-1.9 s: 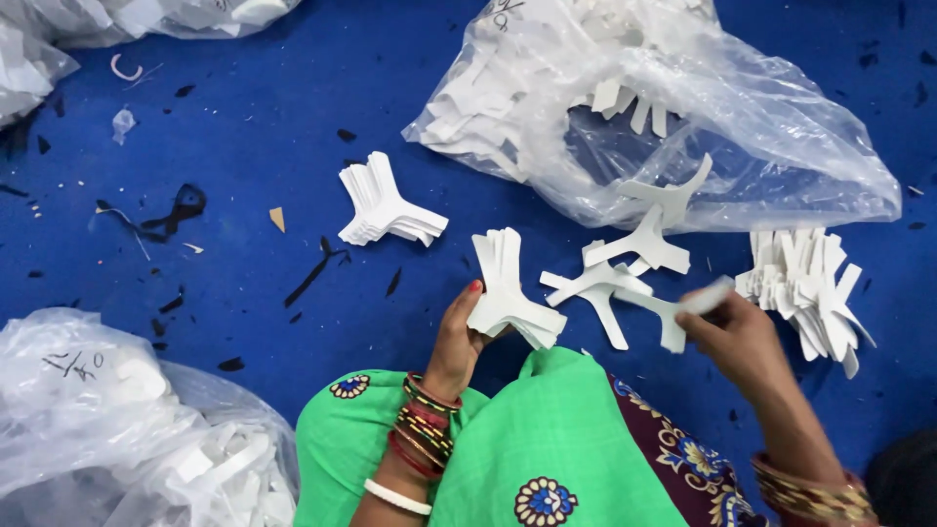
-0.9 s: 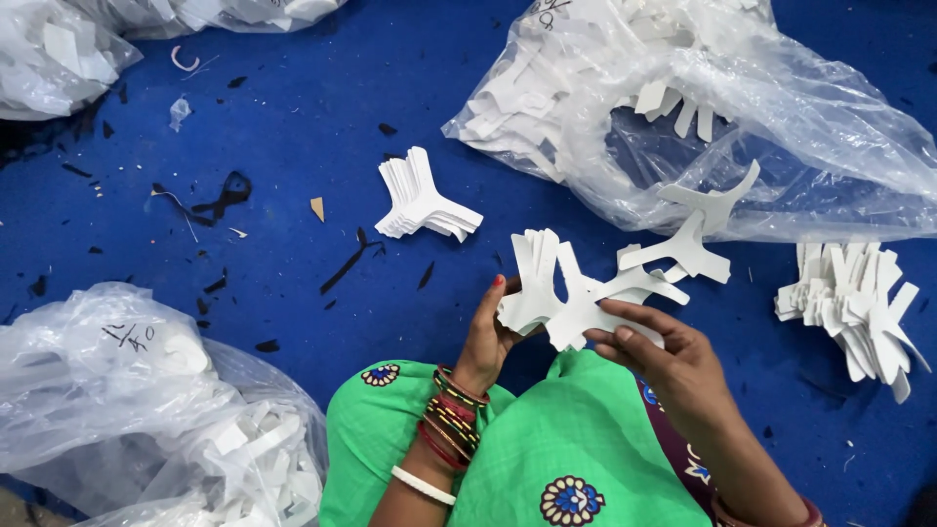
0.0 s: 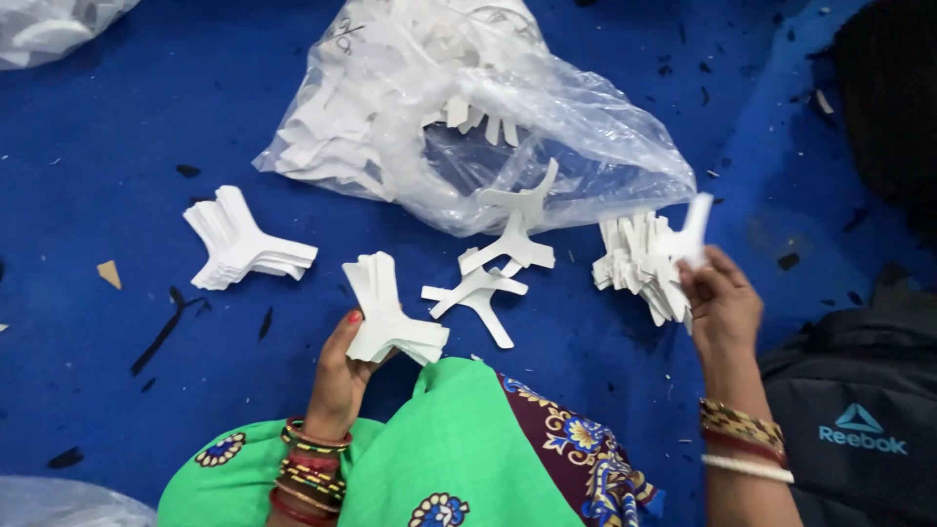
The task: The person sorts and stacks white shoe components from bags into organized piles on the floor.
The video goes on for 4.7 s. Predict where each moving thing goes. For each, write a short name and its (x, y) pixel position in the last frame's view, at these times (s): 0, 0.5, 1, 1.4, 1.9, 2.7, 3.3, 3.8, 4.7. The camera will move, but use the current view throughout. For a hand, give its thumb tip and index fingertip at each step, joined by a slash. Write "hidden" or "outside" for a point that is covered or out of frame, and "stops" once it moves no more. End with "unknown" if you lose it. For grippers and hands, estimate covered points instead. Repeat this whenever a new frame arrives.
stack of white Y-shaped pieces: (385, 322) (376, 327) (372, 332) (369, 330) (368, 332) (374, 333) (390, 321) (383, 321) (380, 323)
white Y-shaped shoe piece: (688, 244) (657, 274) hidden hidden hidden hidden hidden hidden hidden
white Y-shaped shoe piece: (480, 280) (480, 280) (480, 280) (474, 287) (508, 272) (486, 315) (683, 246) (657, 260) hidden
white Y-shaped shoe piece: (479, 299) (479, 299) (479, 299) (479, 299) (479, 299) (479, 299) (479, 299) (479, 299) (552, 289)
left hand: (353, 317)/(384, 304) (346, 322)/(374, 307) (340, 329)/(365, 311) (336, 330)/(359, 310) (324, 330)/(357, 314) (331, 329)/(365, 313) (345, 315)/(382, 301) (340, 316)/(374, 303) (339, 318)/(374, 304)
right hand: (706, 269)/(707, 251) (682, 290)/(677, 274) (493, 309)/(494, 299) (483, 295)/(469, 274) (514, 287)/(510, 274) (499, 320)/(499, 312) (712, 276)/(704, 257) (700, 281)/(698, 261) (555, 298)/(559, 295)

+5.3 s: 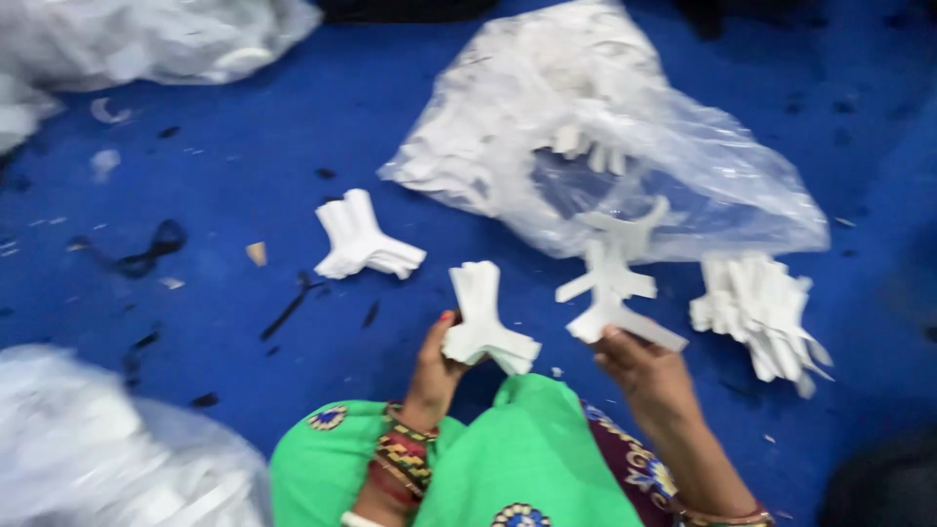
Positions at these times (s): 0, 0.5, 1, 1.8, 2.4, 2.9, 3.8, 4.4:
white Y-shaped shoe piece: (608, 310) (473, 324) hidden hidden hidden hidden hidden hidden
white Y-shaped shoe piece: (632, 231) (632, 231) (647, 225) (483, 328) hidden hidden hidden hidden
white Y-shaped shoe piece: (615, 274) (615, 274) (615, 274) (615, 274) (615, 274) (615, 274) (615, 274) (651, 290)
left hand: (444, 318)/(476, 310) (456, 320)/(465, 305) (463, 323)/(470, 309) (471, 324)/(479, 310) (436, 323)/(468, 317) (450, 325)/(477, 319) (470, 329)/(478, 313) (471, 326)/(479, 312)
right hand: (617, 330)/(613, 323) (549, 338)/(545, 336) (620, 281)/(621, 272) (566, 300)/(565, 291) (491, 365)/(497, 340) (489, 366)/(499, 324) (527, 323)/(541, 308) (618, 349)/(613, 361)

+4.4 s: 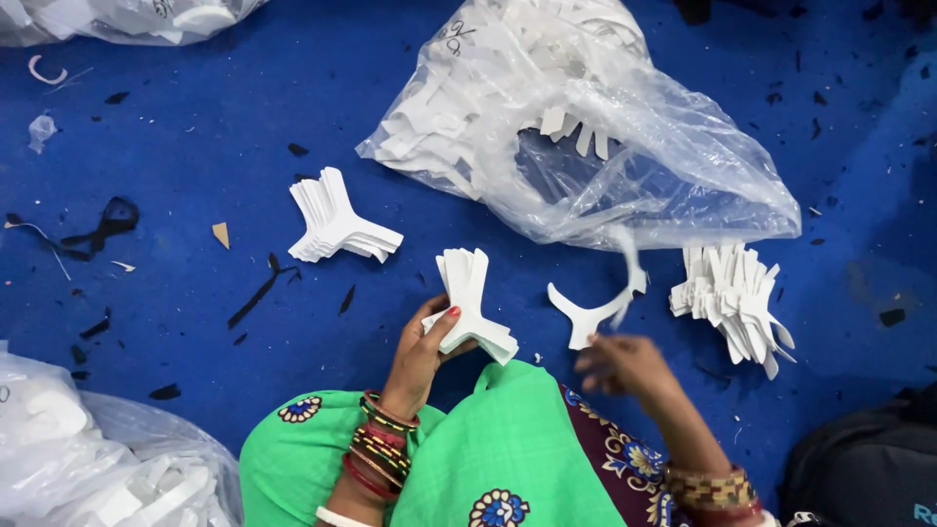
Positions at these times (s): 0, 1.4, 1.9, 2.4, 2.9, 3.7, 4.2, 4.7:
stack of white Y-shaped pieces: (467, 316) (480, 318) (475, 312) (471, 319) (469, 312) (474, 305) (466, 281) (287, 236)
white Y-shaped shoe piece: (634, 278) (633, 296) (640, 298) (632, 284) (602, 321) (677, 311) hidden hidden
white Y-shaped shoe piece: (584, 319) (501, 323) hidden hidden hidden hidden hidden hidden
left hand: (453, 311)/(461, 297) (466, 315)/(477, 302) (463, 305)/(470, 293) (457, 309)/(465, 297) (455, 305)/(462, 294) (461, 299)/(468, 287) (451, 275)/(456, 262) (265, 225)/(250, 220)
right hand: (597, 336)/(591, 348) (467, 298)/(482, 274) (628, 309)/(636, 281) (622, 297)/(635, 288) (644, 328)/(619, 297) (689, 312)/(686, 298) unknown

